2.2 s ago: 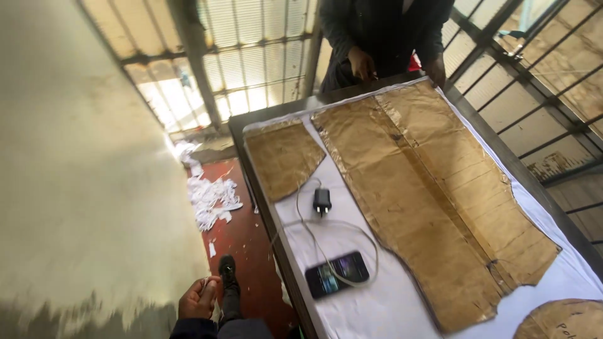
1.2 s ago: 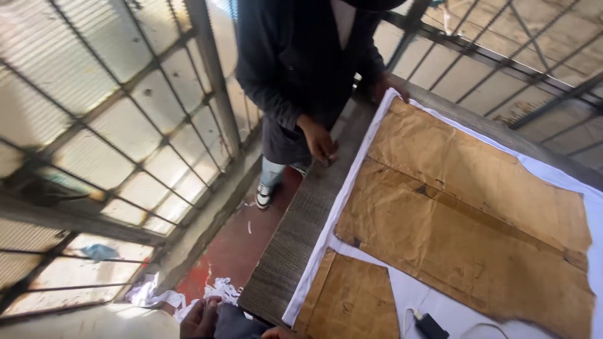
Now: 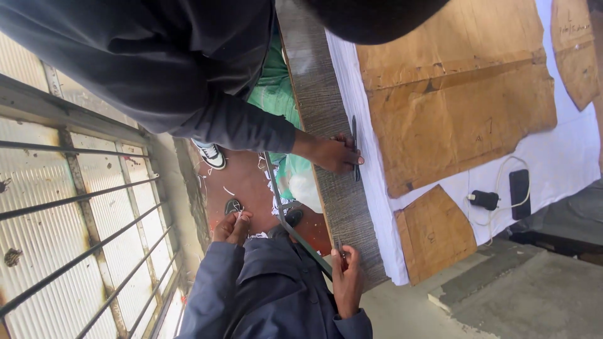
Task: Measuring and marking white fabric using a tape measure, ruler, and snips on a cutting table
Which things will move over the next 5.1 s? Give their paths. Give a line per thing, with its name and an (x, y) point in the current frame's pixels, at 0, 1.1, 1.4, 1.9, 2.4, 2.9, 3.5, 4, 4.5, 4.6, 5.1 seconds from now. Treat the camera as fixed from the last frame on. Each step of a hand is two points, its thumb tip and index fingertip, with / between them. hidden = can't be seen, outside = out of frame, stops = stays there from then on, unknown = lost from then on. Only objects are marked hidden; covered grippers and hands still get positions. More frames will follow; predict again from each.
red-handled thread snips: (343, 257) (341, 255) (341, 254) (342, 253) (342, 254) (345, 254) (345, 254) (345, 255) (345, 255) (344, 253) (357, 227)
small white fabric thread scrap: (238, 215) (228, 218) (225, 218) (218, 219) (231, 213) (241, 209) (245, 210) (241, 210) (240, 210) (240, 211) (229, 214)
left hand: (245, 216)/(250, 216) (235, 218)/(241, 218) (232, 218)/(238, 218) (224, 219)/(231, 218) (237, 214)/(242, 215) (248, 210)/(253, 213) (251, 212)/(256, 214) (246, 213)/(252, 214) (245, 214)/(251, 215) (244, 214)/(250, 216) (236, 218)/(240, 216)
right hand: (334, 253)/(341, 250) (333, 251)/(342, 250) (333, 251)/(341, 251) (335, 251)/(343, 251) (334, 252)/(342, 250) (337, 250)/(345, 248) (337, 249)/(345, 248) (336, 250)/(345, 249) (337, 251)/(344, 249) (338, 252)/(341, 247) (357, 232)/(359, 228)

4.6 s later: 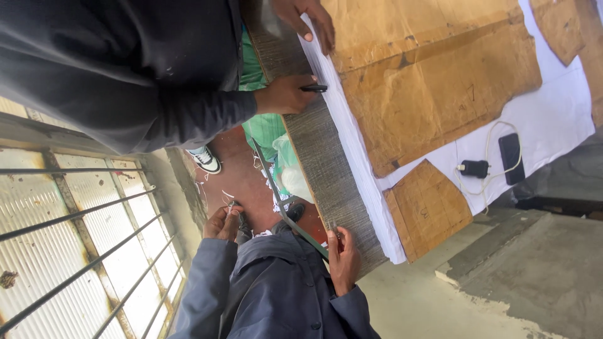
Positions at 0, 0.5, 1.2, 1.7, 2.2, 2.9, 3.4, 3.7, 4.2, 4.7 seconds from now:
red-handled thread snips: (336, 234) (346, 207) (336, 187) (333, 202) (333, 200) (337, 199) (336, 195) (341, 193) (338, 188) (335, 190)
small white fabric thread scrap: (230, 206) (219, 210) (207, 216) (212, 209) (222, 206) (231, 210) (241, 208) (248, 207) (247, 209) (232, 208)
left hand: (235, 209)/(241, 210) (226, 213)/(230, 211) (214, 216)/(219, 215) (219, 211)/(224, 210) (229, 209)/(233, 207) (236, 214)/(243, 216) (245, 214)/(251, 215) (252, 212)/(257, 213) (252, 214)/(257, 215) (239, 211)/(243, 212)
right hand: (330, 234)/(334, 230) (346, 213)/(349, 208) (333, 191)/(336, 182) (330, 214)/(335, 203) (334, 213)/(339, 202) (336, 209)/(342, 206) (338, 207)/(341, 203) (347, 204)/(344, 203) stops

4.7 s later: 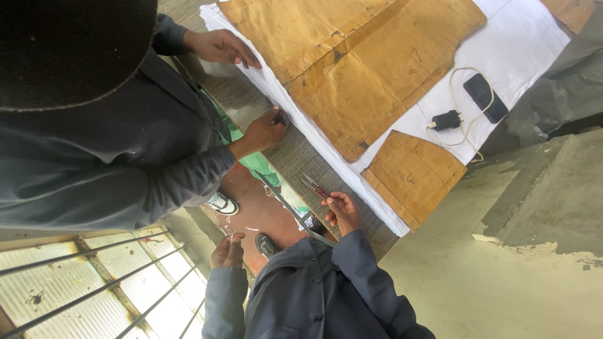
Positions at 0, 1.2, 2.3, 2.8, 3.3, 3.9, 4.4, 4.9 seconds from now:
red-handled thread snips: (318, 189) (315, 192) (312, 203) (318, 201) (320, 197) (314, 200) (309, 196) (318, 173)
small white fabric thread scrap: (231, 236) (226, 243) (223, 241) (230, 232) (240, 226) (263, 194) hidden hidden
left hand: (236, 237)/(243, 237) (233, 245)/(237, 242) (229, 243)/(234, 241) (237, 235)/(242, 233) (245, 229)/(250, 227) (267, 194)/(271, 195) (267, 145)/(269, 139) (266, 142)/(266, 138)
right hand: (329, 199)/(331, 197) (327, 202)/(330, 199) (328, 204)/(326, 200) (325, 208)/(327, 199) (329, 202)/(327, 199) (327, 202)/(322, 200) (330, 190)/(325, 197) (330, 169)/(325, 179)

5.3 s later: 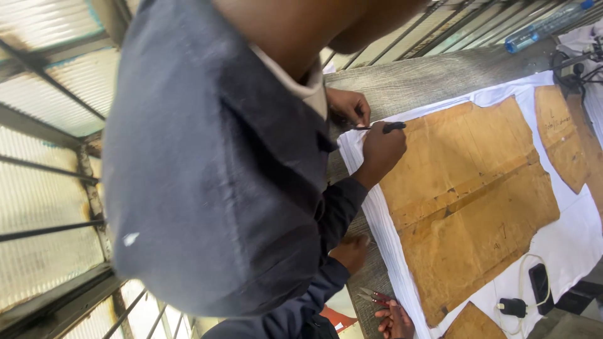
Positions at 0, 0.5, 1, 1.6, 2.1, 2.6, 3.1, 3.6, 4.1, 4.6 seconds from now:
red-handled thread snips: (377, 297) (370, 289) (374, 290) (375, 291) (374, 291) (375, 288) (376, 290) (380, 294) (383, 300) (401, 325)
small white fabric thread scrap: hidden (361, 229) (366, 228) (371, 230) (371, 229) (368, 228) (368, 234) (369, 240) (373, 250) (378, 267)
left hand: (360, 247)/(362, 246) (359, 221)/(362, 223) (372, 202)/(373, 204) (379, 174)/(376, 176) (391, 158)/(388, 159) (366, 232)/(367, 230) (400, 216)/(386, 222) (370, 247)/(368, 240) (375, 253)/(372, 250) (384, 259)/(378, 259)
right hand: (393, 302)/(384, 305) (385, 288)/(376, 294) (390, 289)/(383, 293) (392, 291)/(383, 297) (392, 293)/(385, 294) (391, 290)/(383, 293) (394, 294)/(384, 296) (395, 298)/(388, 300) (397, 302)/(390, 303) (407, 332)/(401, 324)

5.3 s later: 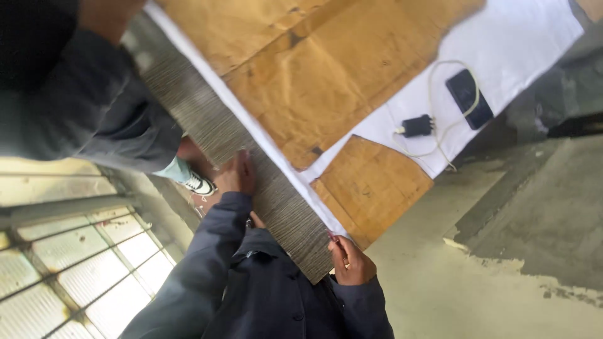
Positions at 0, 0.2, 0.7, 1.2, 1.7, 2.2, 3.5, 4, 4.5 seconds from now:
red-handled thread snips: (335, 242) (327, 241) (318, 247) (326, 235) (327, 233) (330, 234) (330, 229) (332, 232) (332, 235)
left hand: (246, 154)/(242, 157) (244, 160)/(243, 156) (242, 161)/(240, 162) (241, 163)/(240, 161) (240, 161)/(240, 163) (241, 160)/(243, 162) (240, 157)/(241, 157) (180, 105)/(177, 128) (241, 158)/(242, 155)
right hand: (333, 247)/(334, 240) (325, 242)/(327, 236) (316, 252)/(320, 245) (328, 243)/(333, 238) (330, 241)/(335, 236) (332, 242)/(334, 237) (333, 233)/(339, 223) (331, 236)/(335, 235) (333, 238)/(338, 230)

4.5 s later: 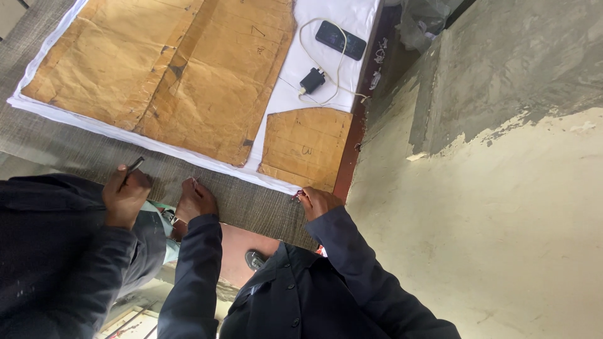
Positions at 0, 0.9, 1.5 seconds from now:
red-handled thread snips: (301, 195) (322, 233) (369, 229)
small white fabric thread scrap: (193, 180) (209, 186) hidden
left hand: (195, 183)/(195, 181) (212, 187)/(212, 195) (312, 217)/(308, 218)
right hand: (302, 196)/(304, 189) (314, 230)/(317, 227) (366, 228)/(365, 230)

